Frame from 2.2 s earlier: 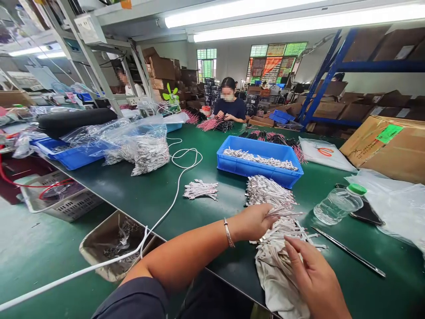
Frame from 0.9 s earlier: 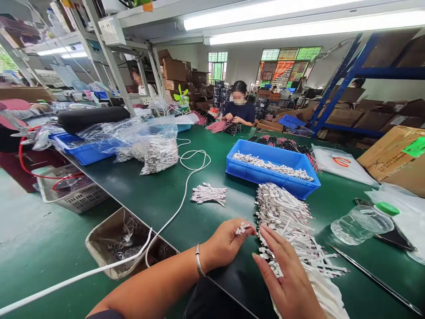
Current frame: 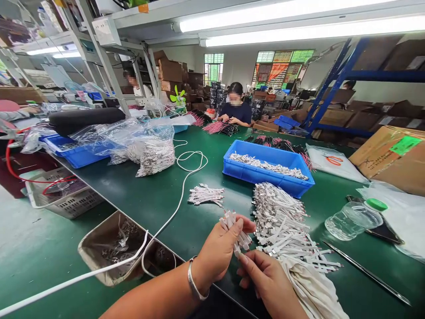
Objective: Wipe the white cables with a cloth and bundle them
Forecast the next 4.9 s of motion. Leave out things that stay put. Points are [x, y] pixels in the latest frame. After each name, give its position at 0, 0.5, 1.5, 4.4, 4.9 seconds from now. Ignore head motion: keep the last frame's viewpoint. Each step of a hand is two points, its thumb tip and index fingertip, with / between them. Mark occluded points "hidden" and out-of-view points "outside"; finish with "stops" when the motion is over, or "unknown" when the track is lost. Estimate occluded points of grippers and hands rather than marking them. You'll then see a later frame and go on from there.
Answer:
bunch of short white cables: [236, 233] [233, 230] [236, 230] [263, 288] [265, 294]
left hand: [242, 219]/[251, 225] [239, 217]/[242, 217] [241, 217]/[247, 217] [280, 314]/[283, 258] [283, 314]/[260, 299]
right hand: [240, 254]/[236, 267] [243, 253]/[247, 273] [244, 245]/[244, 248] unknown

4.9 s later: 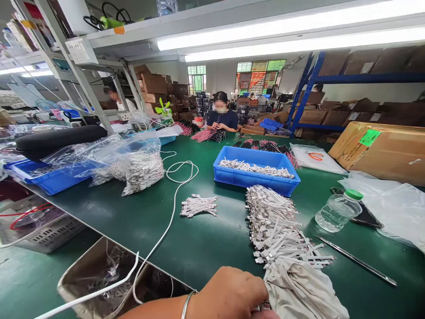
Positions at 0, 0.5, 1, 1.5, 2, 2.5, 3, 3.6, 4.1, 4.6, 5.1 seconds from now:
bunch of short white cables: [264, 307] [262, 299] [276, 288] [283, 292] [280, 294] [278, 296] [276, 299] [275, 298] [271, 300] [268, 296] [266, 297]
left hand: outside/[261, 314] [274, 277]/[264, 256] [269, 273]/[263, 277] [276, 278]/[270, 272] [279, 287]/[271, 267] [271, 271]/[269, 273] [263, 256]/[257, 272] [267, 268]/[258, 279] [270, 276]/[271, 272] [266, 276]/[260, 272] [258, 264]/[256, 261]

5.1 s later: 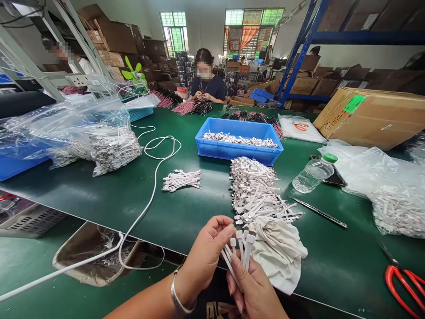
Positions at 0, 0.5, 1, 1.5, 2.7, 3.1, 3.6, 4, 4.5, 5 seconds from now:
bunch of short white cables: [239, 253] [238, 257] [239, 256] [239, 252] [230, 266] [243, 264] [238, 254] [235, 253] [230, 249] [225, 243]
single short white cable: hidden hidden hidden hidden [309, 251] [342, 270] stops
left hand: [233, 227]/[232, 225] [236, 226]/[236, 233] [239, 231]/[239, 240] [237, 222]/[237, 234] [320, 229]/[320, 227] [355, 231]/[344, 207] [229, 245]/[226, 224] [244, 241]/[243, 267] [239, 238]/[246, 243] [233, 230]/[236, 239]
right hand: [232, 255]/[229, 287] [233, 258]/[231, 292] [233, 258]/[233, 291] [235, 256]/[231, 280] [232, 266]/[225, 282] [243, 262]/[230, 274] [237, 255]/[231, 281] [235, 253]/[226, 278] [226, 248]/[216, 267] [239, 250]/[249, 275]

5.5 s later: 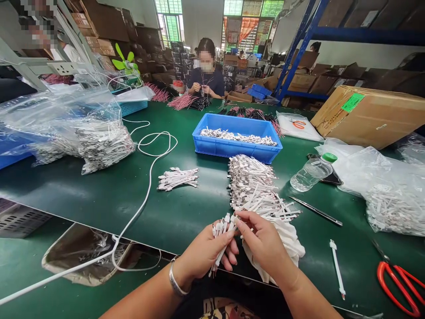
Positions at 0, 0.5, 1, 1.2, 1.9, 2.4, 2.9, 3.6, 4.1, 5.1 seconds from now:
left hand: [237, 230]/[235, 249] [238, 233]/[237, 247] [238, 234]/[238, 252] [237, 236]/[238, 252] [236, 236]/[239, 254] [237, 237]/[241, 245] [237, 238]/[241, 242] [237, 238]/[241, 246] [234, 238]/[239, 245] [233, 239]/[238, 250]
right hand: [237, 219]/[233, 212] [240, 217]/[241, 226] [241, 215]/[237, 213] [239, 217]/[235, 214] [235, 216]/[236, 228] [240, 220]/[235, 217] [236, 217]/[229, 207] [232, 217]/[224, 217] [237, 212]/[226, 213] [239, 211]/[228, 213]

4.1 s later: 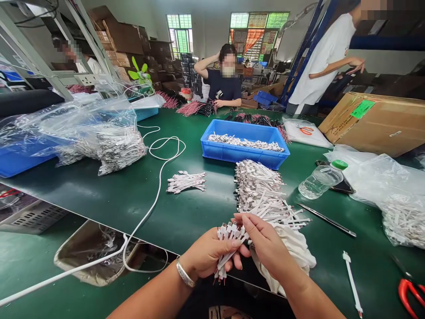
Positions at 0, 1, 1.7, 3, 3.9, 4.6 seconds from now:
right hand: [245, 216]/[234, 217] [247, 215]/[236, 216] [249, 216]/[242, 212] [251, 215]/[243, 213] stops

